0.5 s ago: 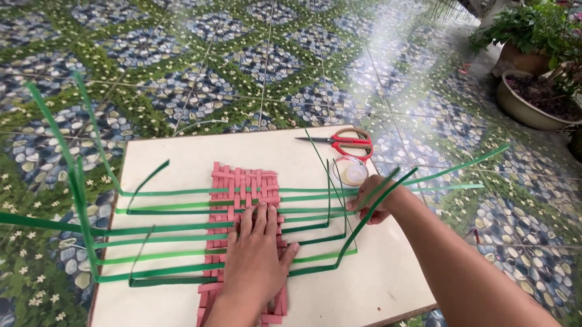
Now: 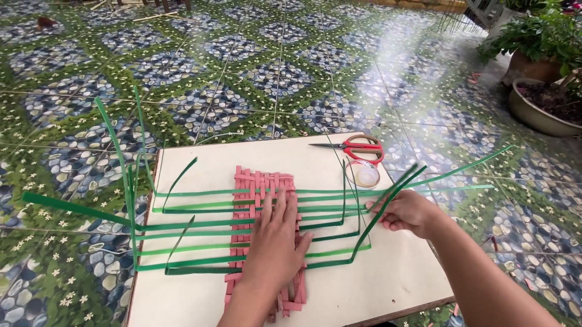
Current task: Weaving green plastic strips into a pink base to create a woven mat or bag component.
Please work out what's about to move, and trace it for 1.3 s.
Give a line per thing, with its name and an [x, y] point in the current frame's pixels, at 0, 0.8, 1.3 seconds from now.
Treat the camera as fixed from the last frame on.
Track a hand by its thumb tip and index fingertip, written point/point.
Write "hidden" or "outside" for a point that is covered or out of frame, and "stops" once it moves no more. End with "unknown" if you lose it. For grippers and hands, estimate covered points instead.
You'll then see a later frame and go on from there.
green plastic strip: [316, 209] [336, 208] [338, 207]
left hand: [312, 231]/[291, 191] [354, 238]/[332, 213] [353, 235]/[330, 212]

